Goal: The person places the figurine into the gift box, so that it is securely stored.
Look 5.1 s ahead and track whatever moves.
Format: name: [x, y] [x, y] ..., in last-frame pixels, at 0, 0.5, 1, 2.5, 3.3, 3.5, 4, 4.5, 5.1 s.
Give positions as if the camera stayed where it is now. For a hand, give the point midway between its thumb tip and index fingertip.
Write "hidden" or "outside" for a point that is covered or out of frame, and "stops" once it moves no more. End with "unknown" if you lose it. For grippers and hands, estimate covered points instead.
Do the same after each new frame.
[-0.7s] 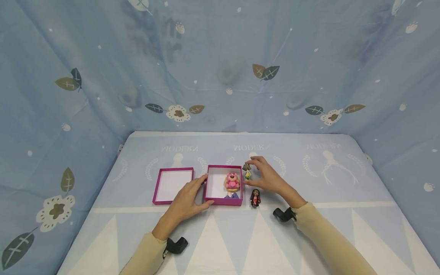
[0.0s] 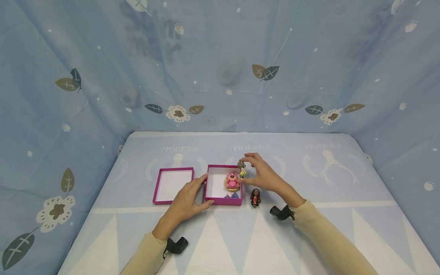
gray-headed figurine in yellow and green: [242, 170] [237, 171] [230, 177] [222, 178] [219, 177] stops
right hand: [238, 171] [233, 173] [226, 179] [218, 181] stops

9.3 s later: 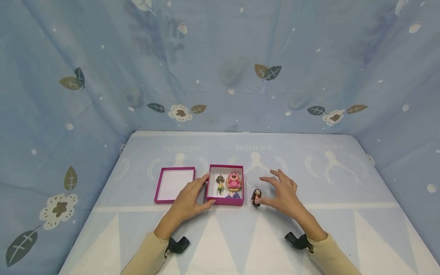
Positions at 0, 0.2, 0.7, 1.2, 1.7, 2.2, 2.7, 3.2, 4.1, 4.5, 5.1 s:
black-haired figurine in red and black: [256, 197] [256, 197] [256, 197] [257, 198] [264, 195] [262, 195] [262, 194] [254, 187] [246, 181] [243, 181] [236, 181]
right hand: [256, 191] [260, 195] [259, 197] [256, 199] [261, 197] [260, 196] [259, 196] [251, 189] [243, 182] [240, 183] [234, 182]

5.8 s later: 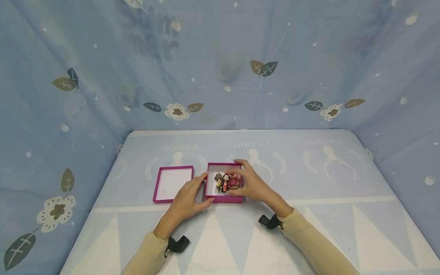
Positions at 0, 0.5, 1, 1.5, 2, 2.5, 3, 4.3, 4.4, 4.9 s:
black-haired figurine in red and black: [225, 183] [218, 183] [216, 184] [215, 185] stops
right hand: [224, 184] [218, 186] [215, 186] stops

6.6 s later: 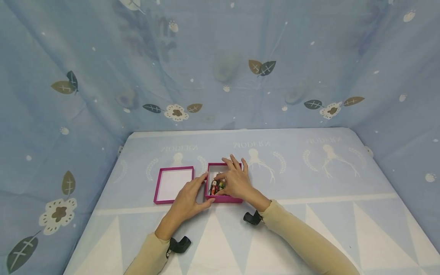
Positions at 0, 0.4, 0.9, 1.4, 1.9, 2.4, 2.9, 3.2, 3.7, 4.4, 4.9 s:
magenta gift box lid with white interior: [174, 185] [174, 185] [174, 185] [174, 185] [174, 185] [174, 185] [174, 185] [172, 186] [173, 186] [171, 186] [165, 186]
left hand: [209, 187] [209, 187] [209, 187] [209, 188] [202, 190] [168, 192] [157, 193] [157, 193] [157, 192] [156, 193] [148, 192]
right hand: [214, 188] [214, 188] [213, 187] [214, 187] [205, 200] [181, 219] [169, 215] [175, 204] [183, 195] [183, 192] [180, 191]

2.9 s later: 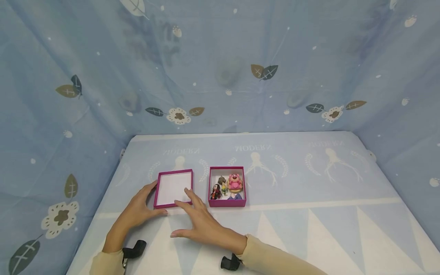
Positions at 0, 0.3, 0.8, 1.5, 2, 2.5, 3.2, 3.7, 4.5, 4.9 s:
magenta gift box lid with white interior: [173, 189] [174, 189] [175, 189] [173, 189] [167, 189] [186, 176] [219, 159] [223, 154] stops
left hand: [159, 196] [159, 196] [159, 195] [157, 196] [150, 195] [169, 182] [202, 164] [207, 159] [204, 155] [202, 156]
right hand: [171, 218] [177, 207] [185, 198] [185, 195] [182, 195] [201, 183] [233, 165] [237, 161] [239, 154] [242, 156]

